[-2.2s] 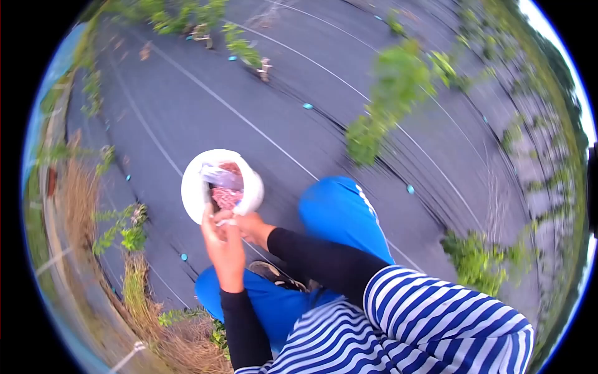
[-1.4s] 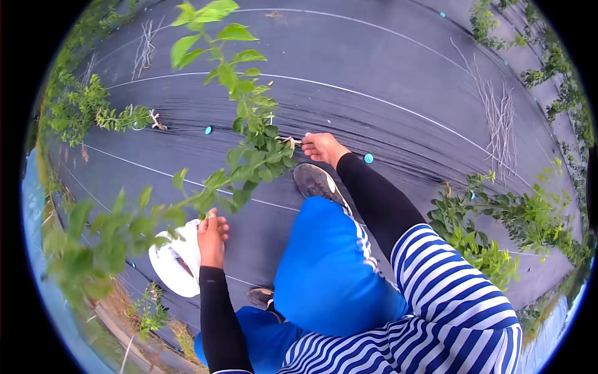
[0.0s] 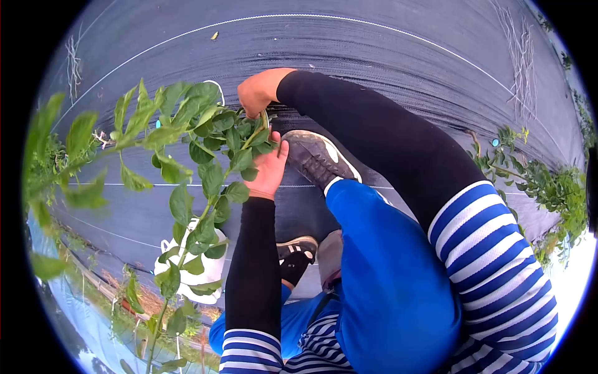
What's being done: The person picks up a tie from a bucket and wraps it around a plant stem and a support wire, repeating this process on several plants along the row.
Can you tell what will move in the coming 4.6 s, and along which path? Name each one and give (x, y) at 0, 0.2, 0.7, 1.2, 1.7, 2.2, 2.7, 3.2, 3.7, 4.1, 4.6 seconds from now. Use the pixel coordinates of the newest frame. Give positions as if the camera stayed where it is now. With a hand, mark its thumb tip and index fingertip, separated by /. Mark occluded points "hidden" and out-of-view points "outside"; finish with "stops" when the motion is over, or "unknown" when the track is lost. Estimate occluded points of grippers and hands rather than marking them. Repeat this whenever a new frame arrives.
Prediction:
left hand: (260, 147)/(259, 129) (261, 146)/(261, 128) (273, 150)/(276, 141) (276, 144)/(273, 142) (292, 126)/(286, 135) (266, 153)/(259, 150) (190, 157)/(193, 151) (196, 141)/(195, 130) (200, 145)/(197, 136) (191, 142)/(188, 129) (157, 174)/(162, 162)
right hand: (253, 115)/(257, 108) (252, 114)/(255, 111) (248, 108)/(250, 108) (247, 105)/(250, 107) (251, 104)/(256, 99) (275, 101)/(280, 111) (252, 132)/(253, 135) (252, 130)/(250, 136) (250, 131)/(248, 134) (261, 145)/(260, 154) (269, 99)/(269, 105)

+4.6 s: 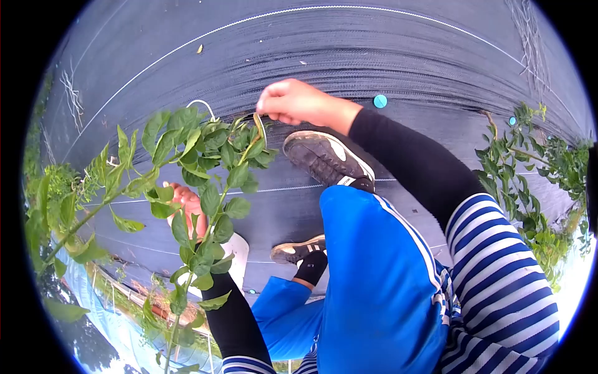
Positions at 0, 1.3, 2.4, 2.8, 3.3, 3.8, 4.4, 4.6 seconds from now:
white bent support wire: (201, 103) (201, 103) (201, 103) (179, 112) (188, 123) (188, 142) (189, 165) (193, 164)
left hand: (166, 194)/(169, 182) (267, 179)/(283, 169) (164, 149)/(163, 142) (143, 155)/(147, 161) (144, 168)/(150, 162) (141, 149)/(145, 145) (176, 166)/(178, 157) (192, 165)/(193, 162)
right hand: (259, 108)/(261, 113) (287, 210)/(279, 203) (201, 141)/(193, 146) (197, 110)/(204, 101) (211, 120)/(207, 118) (206, 147)/(204, 140) (202, 163)/(202, 159) (203, 165)/(208, 157)

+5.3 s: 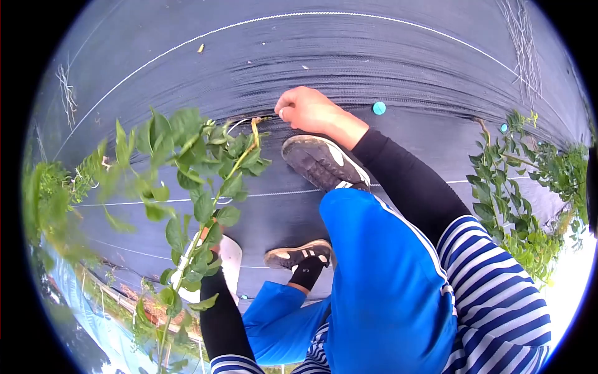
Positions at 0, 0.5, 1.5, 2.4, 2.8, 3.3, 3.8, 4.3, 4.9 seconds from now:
white bent support wire: (238, 123) (214, 175) (255, 210) (227, 200) (220, 200) (212, 207) (203, 216) (207, 230) (161, 292)
left hand: (206, 225)/(208, 221) (177, 199)/(174, 205) (255, 240)/(260, 247) (201, 234)/(206, 232) (202, 234)/(204, 227) (208, 231)/(210, 225) (196, 231)/(200, 228) (202, 250)/(205, 249) (199, 335)/(204, 330)
right hand: (284, 112)/(281, 110) (243, 119)/(239, 116) (246, 121)/(239, 123) (235, 121)/(230, 120) (221, 127)/(211, 125) (240, 92)/(234, 94) (271, 85)/(264, 85) (275, 92)/(262, 92) (355, 148)/(350, 113)

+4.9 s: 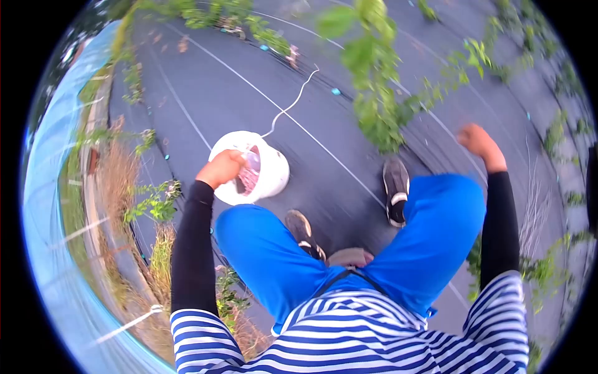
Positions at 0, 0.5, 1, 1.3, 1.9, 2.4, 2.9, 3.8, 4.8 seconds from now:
white bent support wire: (285, 110) (264, 76) (261, 101) (225, 136) (214, 224) (193, 230) (226, 186) hidden hidden
left hand: (243, 160)/(246, 167) (302, 217)/(316, 225) (337, 253)/(339, 250) (235, 196)/(248, 184) (135, 196)/(144, 192) (131, 224)/(135, 220) (140, 197)/(150, 186) (209, 252)/(214, 247) (258, 319)/(257, 317)
right hand: (462, 139)/(462, 135) (297, 173)/(286, 166) (302, 199)/(302, 218) (302, 217)/(304, 231) (297, 261)/(309, 257) (314, 260)/(316, 259) (348, 253)/(344, 254) (231, 171)/(228, 160) (247, 221)/(232, 209)

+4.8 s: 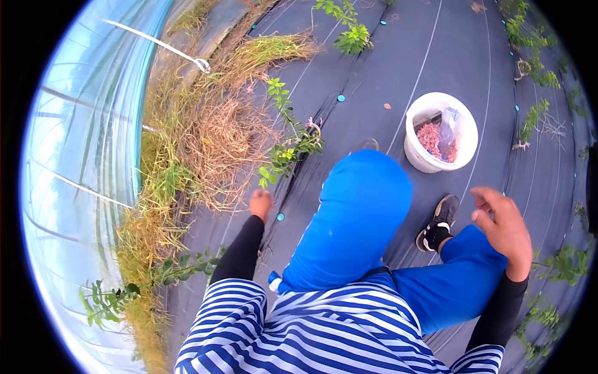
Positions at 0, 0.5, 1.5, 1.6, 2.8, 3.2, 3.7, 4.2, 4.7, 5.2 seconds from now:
pink twist tie: (313, 126) (313, 126) (313, 126) (313, 126) (308, 128) (309, 129) (317, 134) (339, 130) (324, 141) hidden
pink twist tie: hidden hidden (290, 137) (290, 137) (290, 137) (282, 129) (287, 133) (291, 137) (296, 141) (269, 133)
left hand: (267, 192)/(267, 189) (277, 132)/(278, 129) (289, 144)/(286, 132) (289, 143)/(285, 131) (286, 140)/(285, 136) (279, 129)/(279, 127) (282, 123)/(285, 126) (299, 135)/(286, 146) (296, 139)/(293, 149) (263, 130)/(272, 133)
right hand: (480, 215)/(481, 190) (378, 123)/(379, 121) (331, 112)/(330, 113) (331, 115)/(329, 115) (308, 124)/(309, 131) (310, 124)/(307, 133) (316, 132)/(315, 138) (339, 123)/(333, 130) (315, 137)/(316, 141) (320, 143)/(313, 144)

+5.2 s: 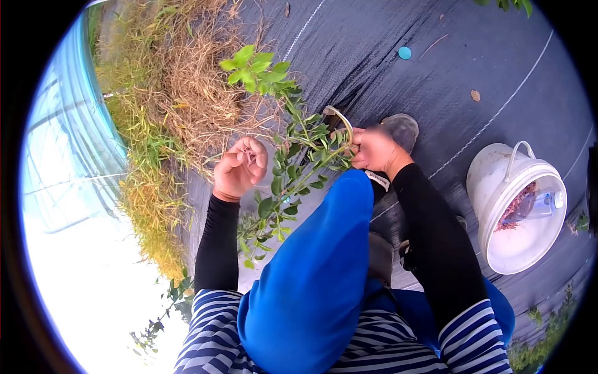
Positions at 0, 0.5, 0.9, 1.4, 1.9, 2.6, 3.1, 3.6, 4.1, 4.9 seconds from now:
left hand: (239, 153)/(257, 151) (281, 139)/(273, 145) (290, 152)/(274, 146) (281, 152)/(271, 148) (267, 154)/(260, 148) (232, 135)/(244, 127) (279, 148)/(284, 149) (256, 138)/(261, 144) (261, 145)/(268, 145) (276, 160)/(290, 158)
right hand: (349, 138)/(337, 135) (343, 132)/(344, 142) (334, 128)/(353, 137) (353, 128)/(357, 138) (350, 132)/(349, 139) (328, 140)/(336, 149) (344, 133)/(342, 142) (354, 140)/(344, 147) (352, 137)/(349, 143) (354, 133)/(352, 142)

